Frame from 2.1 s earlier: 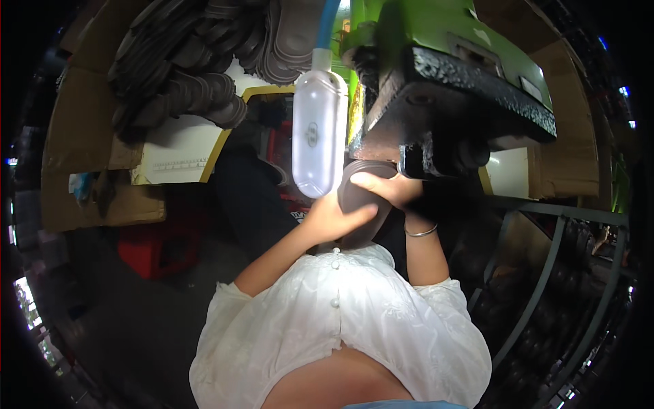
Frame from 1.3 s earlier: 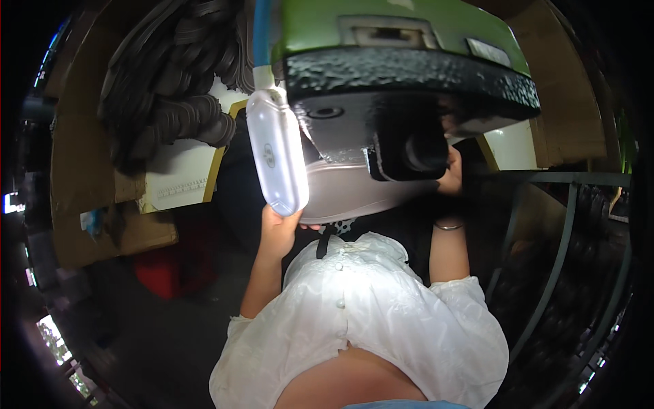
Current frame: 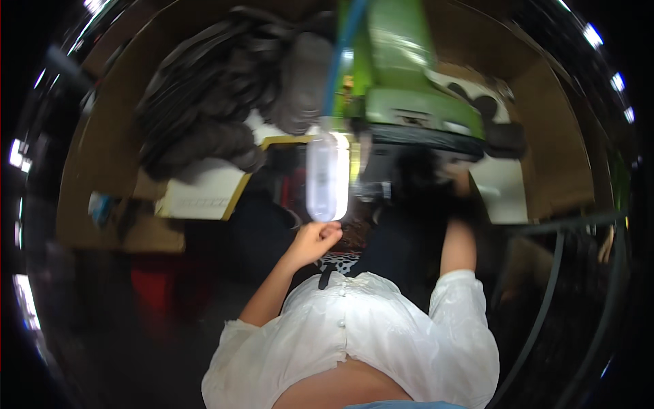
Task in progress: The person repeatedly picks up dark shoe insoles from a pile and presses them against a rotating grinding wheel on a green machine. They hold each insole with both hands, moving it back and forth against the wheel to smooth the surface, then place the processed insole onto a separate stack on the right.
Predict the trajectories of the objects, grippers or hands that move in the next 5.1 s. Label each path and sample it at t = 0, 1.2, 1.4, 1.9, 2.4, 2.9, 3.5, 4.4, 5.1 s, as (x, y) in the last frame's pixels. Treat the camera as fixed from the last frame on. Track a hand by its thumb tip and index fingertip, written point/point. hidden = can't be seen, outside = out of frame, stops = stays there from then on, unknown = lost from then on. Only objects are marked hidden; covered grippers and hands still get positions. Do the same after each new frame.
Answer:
stack of dark insoles: hidden (378, 237) (374, 244) (395, 231) (344, 233) (370, 238) (380, 225) (377, 243) hidden
left hand: (339, 235)/(337, 227) (379, 236)/(379, 222) (383, 216)/(381, 207) (342, 227)/(344, 211) (297, 252)/(304, 239) (374, 215)/(373, 203) (331, 228)/(330, 209) (376, 284)/(376, 274) (278, 184)/(274, 178)
right hand: (450, 131)/(460, 127) (352, 266)/(348, 259) (346, 277)/(343, 268) (454, 233)/(449, 211) (376, 219)/(377, 201) (379, 221)/(374, 210) (451, 199)/(445, 185) (359, 214)/(362, 203) (405, 154)/(405, 148)

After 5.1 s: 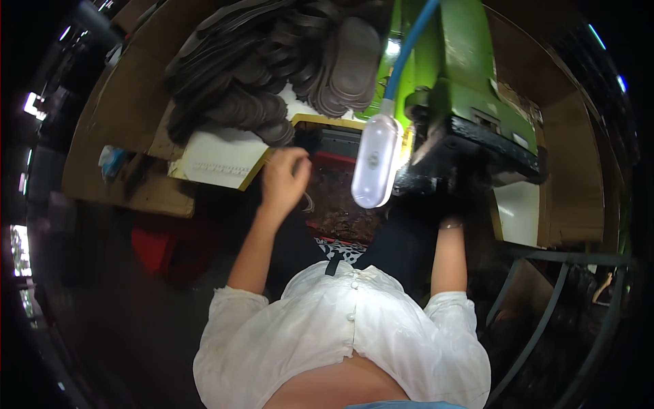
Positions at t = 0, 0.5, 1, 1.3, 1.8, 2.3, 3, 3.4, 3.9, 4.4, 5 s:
stack of dark insoles: hidden hidden (379, 245) (373, 236) (376, 236) (376, 234) (404, 239) (387, 221) (379, 231) (395, 237) (374, 212)
stack of dark insoles: hidden (229, 136) (217, 169) (221, 143) (219, 134) stops
stack of dark insoles: hidden hidden (217, 177) (221, 152) (216, 148) stops
stack of dark insoles: hidden hidden (263, 133) (263, 133) (253, 102) stops
left hand: (306, 162)/(303, 154) (275, 165)/(267, 155) (256, 165)/(212, 159) (228, 140)/(212, 138) (281, 123)/(249, 106) (347, 197)/(348, 169) (374, 217)/(378, 207) (327, 205)/(332, 190) (360, 259)/(367, 242) (381, 211)/(384, 207) (313, 194)/(313, 179)
right hand: (437, 156)/(438, 150) (377, 217)/(386, 199) (377, 254)/(371, 235) (366, 249)/(365, 235) (370, 249)/(370, 242) (367, 255)/(365, 249) (419, 277)/(419, 259) (438, 238)/(442, 212) (388, 208)/(391, 192) (423, 269)/(421, 258) (442, 214)/(435, 192)

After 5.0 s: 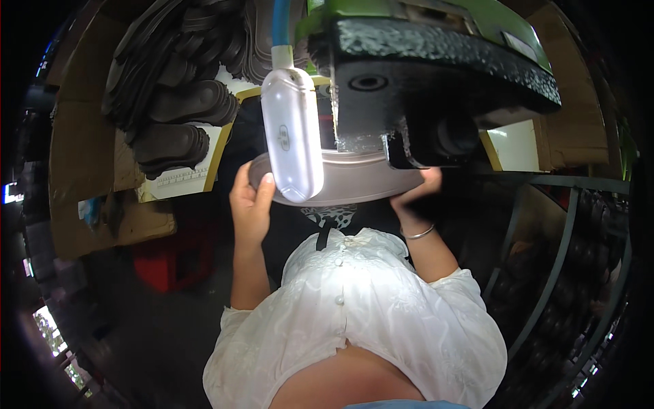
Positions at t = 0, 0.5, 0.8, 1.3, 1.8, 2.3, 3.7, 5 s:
stack of dark insoles: (342, 177) (360, 196) (420, 170) hidden hidden hidden hidden hidden
stack of dark insoles: (170, 144) (170, 144) (170, 144) (170, 144) (179, 143) (370, 182) (331, 185) (354, 182)
left hand: (271, 176)/(266, 160) (336, 227)/(340, 219) (362, 216)/(360, 204) (245, 151)/(220, 141) (213, 150)/(199, 154) (362, 201)/(341, 170) (275, 207)/(283, 191) (284, 192)/(285, 180)
right hand: (423, 161)/(409, 136) (364, 171)/(363, 158) (449, 123)/(453, 94) (411, 93)/(416, 75) (385, 153)/(385, 154) (374, 212)/(365, 194) (358, 169)/(366, 144) (403, 161)/(403, 137)

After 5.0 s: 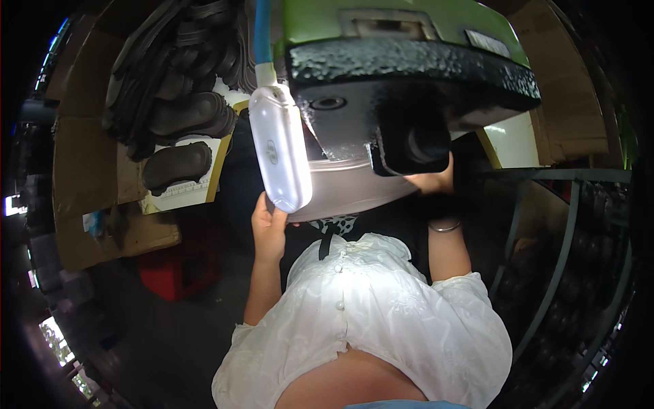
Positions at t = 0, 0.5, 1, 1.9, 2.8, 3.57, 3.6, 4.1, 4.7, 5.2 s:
stack of dark insoles: (353, 188) (355, 203) (481, 38) hidden hidden hidden hidden hidden hidden hidden
stack of dark insoles: (177, 167) (177, 167) (177, 167) (352, 194) (396, 182) (355, 196) (357, 196) (375, 196) (329, 189) (366, 198)
left hand: (285, 200)/(286, 188) (352, 235)/(356, 220) (299, 174)/(290, 163) (357, 209)/(331, 171) (343, 189)/(341, 173) (340, 220)/(341, 207) (355, 214)/(354, 201) (339, 181)/(344, 173) (267, 206)/(272, 194) (375, 244)/(378, 231)
right hand: (400, 165)/(399, 141) (347, 182)/(354, 134) (487, 82)/(499, 72) (370, 199)/(357, 176) (469, 161)/(469, 144) (353, 176)/(356, 150) (353, 175)/(355, 150) (420, 218)/(413, 201) (388, 169)/(383, 144) (354, 181)/(352, 155)

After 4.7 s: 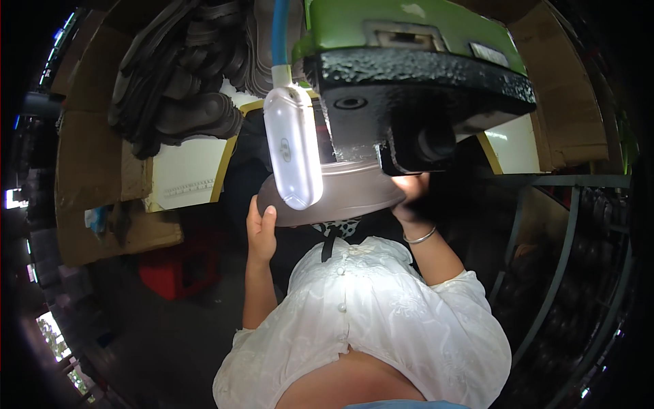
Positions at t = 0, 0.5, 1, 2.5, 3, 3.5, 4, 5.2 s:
stack of dark insoles: (332, 192) (370, 205) (478, 31) hidden hidden hidden hidden hidden
stack of dark insoles: (197, 116) (197, 116) (197, 116) (273, 178) (382, 197) (395, 197) (341, 195) (379, 187)
left hand: (271, 207)/(276, 195) (377, 247)/(380, 235) (337, 191)/(334, 178) (277, 207)/(245, 201) (386, 196)/(377, 187) (357, 190)/(362, 175) (280, 212)/(285, 195) (322, 194)/(316, 174)
right hand: (392, 173)/(387, 148) (358, 183)/(357, 158) (477, 80)/(488, 70) (363, 203)/(377, 164) (356, 238)/(351, 223) (444, 210)/(437, 180) (395, 185)/(394, 158) (453, 147)/(443, 128)

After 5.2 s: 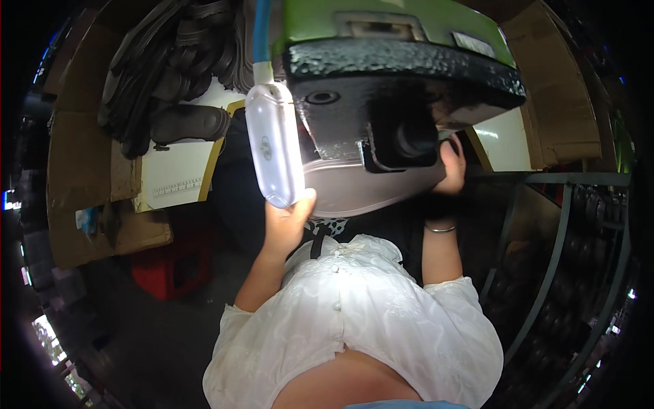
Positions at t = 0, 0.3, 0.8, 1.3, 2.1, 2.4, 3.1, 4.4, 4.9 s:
stack of dark insoles: (368, 185) (316, 188) (354, 201) (350, 195) (334, 198) (357, 188) (345, 187) (509, 98) (515, 107)
single dark insole: hidden hidden hidden hidden hidden hidden hidden (325, 197) (343, 192)
left hand: (311, 192)/(304, 172) (257, 196)/(257, 186) (361, 239)/(363, 225) (348, 197)/(343, 182) (311, 196)/(307, 191) (321, 196)/(303, 186) (302, 186)/(288, 176) (316, 200)/(317, 194) (334, 188)/(336, 187)
right hand: (443, 145)/(434, 126) (387, 172)/(380, 144) (343, 180)/(347, 134) (351, 202)/(349, 181) (379, 173)/(368, 170) (405, 187)/(394, 169) (389, 186)/(384, 179) (514, 107)/(515, 107) (450, 62)/(462, 58)

